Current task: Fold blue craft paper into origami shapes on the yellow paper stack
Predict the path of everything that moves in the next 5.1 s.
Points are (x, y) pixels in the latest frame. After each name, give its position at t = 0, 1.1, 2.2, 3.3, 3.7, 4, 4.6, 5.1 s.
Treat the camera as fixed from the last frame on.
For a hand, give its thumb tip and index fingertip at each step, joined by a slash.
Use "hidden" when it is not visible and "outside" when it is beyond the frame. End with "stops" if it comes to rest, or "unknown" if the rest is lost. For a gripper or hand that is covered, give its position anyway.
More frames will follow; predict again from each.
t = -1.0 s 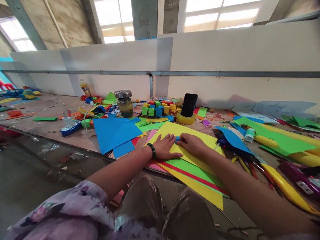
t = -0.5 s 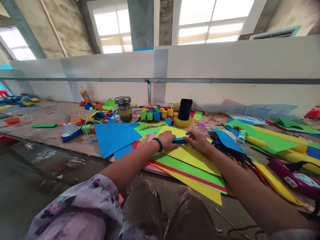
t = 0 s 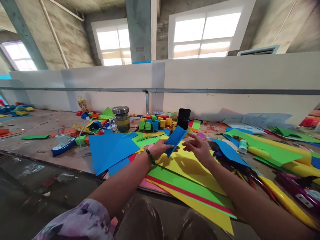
small folded blue paper: (175, 140) (177, 142) (178, 143) (183, 143) (183, 143) (183, 141) (183, 136) (181, 135)
left hand: (178, 145)/(176, 146) (180, 148)/(180, 143) (174, 146)/(175, 142) (174, 152)/(178, 147) (175, 149)/(176, 147) (175, 149)/(177, 144) (174, 140)/(174, 141) (175, 140)/(169, 137)
right hand: (186, 140)/(187, 135) (185, 143)/(185, 137) (191, 151)/(183, 145) (190, 148)/(188, 147) (190, 149)/(188, 145) (190, 149)/(189, 146) (190, 143)/(191, 144) (187, 141)/(193, 136)

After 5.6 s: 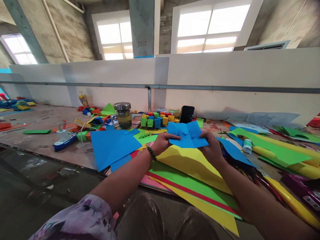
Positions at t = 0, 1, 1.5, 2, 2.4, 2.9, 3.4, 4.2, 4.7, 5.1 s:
left hand: (181, 143)/(180, 140) (181, 141)/(174, 145) (180, 138)/(177, 139) (179, 140)/(173, 129) (178, 140)/(174, 136) (179, 141)/(174, 137) (178, 141)/(174, 137) (176, 135)/(173, 136) stops
right hand: (192, 142)/(201, 138) (193, 142)/(191, 142) (190, 140)/(192, 142) (190, 141)/(196, 131) (194, 137)/(192, 132) (197, 137)/(197, 139) (195, 136)/(196, 140) (192, 139)/(191, 136) stops

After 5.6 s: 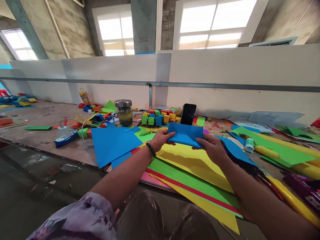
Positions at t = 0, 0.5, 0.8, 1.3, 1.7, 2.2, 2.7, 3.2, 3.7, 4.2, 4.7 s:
small folded blue paper: (186, 135) (186, 136) (185, 134) (172, 135) (183, 143) (205, 198) (202, 212) (200, 214) (202, 218) (205, 219) (207, 218)
left hand: (178, 132)/(175, 134) (175, 133)/(176, 132) (170, 125)/(174, 127) (176, 134)/(179, 125) (183, 152)/(192, 152) (196, 195)/(204, 186) (195, 208)/(203, 208) (201, 211)/(200, 213) (207, 214)/(199, 218) (205, 220)/(207, 218) (203, 216)/(211, 214)
right hand: (195, 138)/(192, 135) (198, 138)/(196, 135) (197, 139)/(196, 138) (184, 150)/(180, 151) (189, 151)/(190, 139) (204, 195)/(204, 193) (205, 209)/(198, 200) (202, 214)/(199, 201) (204, 217)/(201, 204) (206, 213)/(206, 211) (206, 211)/(208, 208)

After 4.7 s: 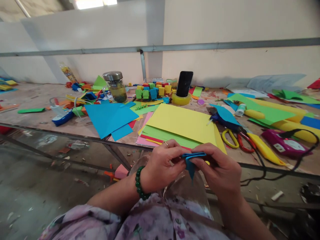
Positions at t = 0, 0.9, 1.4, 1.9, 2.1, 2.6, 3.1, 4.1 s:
small folded blue paper: (191, 160) (192, 157) (192, 157) (194, 160) (193, 162) (190, 164) (189, 160) (182, 164)
left hand: (188, 159)/(194, 157) (191, 162)/(198, 155) (186, 157)/(198, 152) (184, 160)/(199, 152) (185, 161)/(198, 153) (186, 156)/(196, 155) (186, 163)/(195, 150) (189, 158)/(182, 165)
right hand: (191, 156)/(193, 153) (190, 155)/(192, 151) (190, 156)/(192, 150) (197, 158)/(197, 154) (198, 158)/(199, 158) (195, 158)/(198, 153) (196, 154)/(194, 150) (186, 163)/(188, 160)

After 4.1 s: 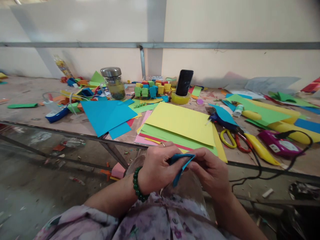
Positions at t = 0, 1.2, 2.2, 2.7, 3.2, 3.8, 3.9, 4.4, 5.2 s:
small folded blue paper: (182, 164) (180, 164) (185, 166) (184, 169) (181, 171) (187, 154) (187, 136) (181, 122) (182, 125)
left hand: (190, 158)/(181, 164) (189, 156)/(179, 165) (194, 160)/(192, 165) (190, 157)/(187, 169) (189, 154)/(181, 164) (188, 141)/(191, 148) (186, 130)/(186, 124) (175, 127)/(180, 120) (181, 136)/(182, 135)
right hand: (186, 163)/(188, 160) (186, 160)/(184, 158) (194, 156)/(193, 156) (192, 155)/(193, 159) (185, 149)/(187, 152) (193, 125)/(195, 133) (190, 110)/(194, 119) (182, 109)/(184, 114) (182, 111)/(183, 115)

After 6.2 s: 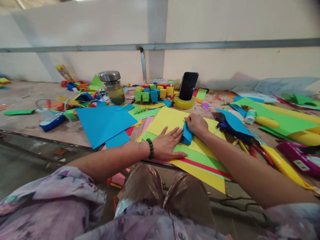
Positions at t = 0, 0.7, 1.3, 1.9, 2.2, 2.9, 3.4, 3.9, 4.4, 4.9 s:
small folded blue paper: (186, 135) (187, 134) (186, 134) (187, 133) (187, 132) (189, 128) (189, 127) (175, 111) (174, 112) (188, 121)
left hand: (188, 156)/(186, 134) (189, 171)/(190, 147) (209, 182)/(192, 147) (210, 164)/(186, 143) (205, 160)/(187, 143) (205, 129)/(197, 129) (198, 126)/(195, 130) (176, 112)/(182, 113) (177, 113)/(183, 114) (193, 118)/(192, 123)
right hand: (186, 118)/(188, 121) (186, 118)/(188, 120) (186, 118)/(189, 120) (186, 118)/(188, 121) (190, 114)/(190, 118) (198, 105)/(197, 112) (199, 105)/(199, 111) (189, 106)/(185, 117) (175, 120)/(180, 128) (192, 107)/(194, 114)

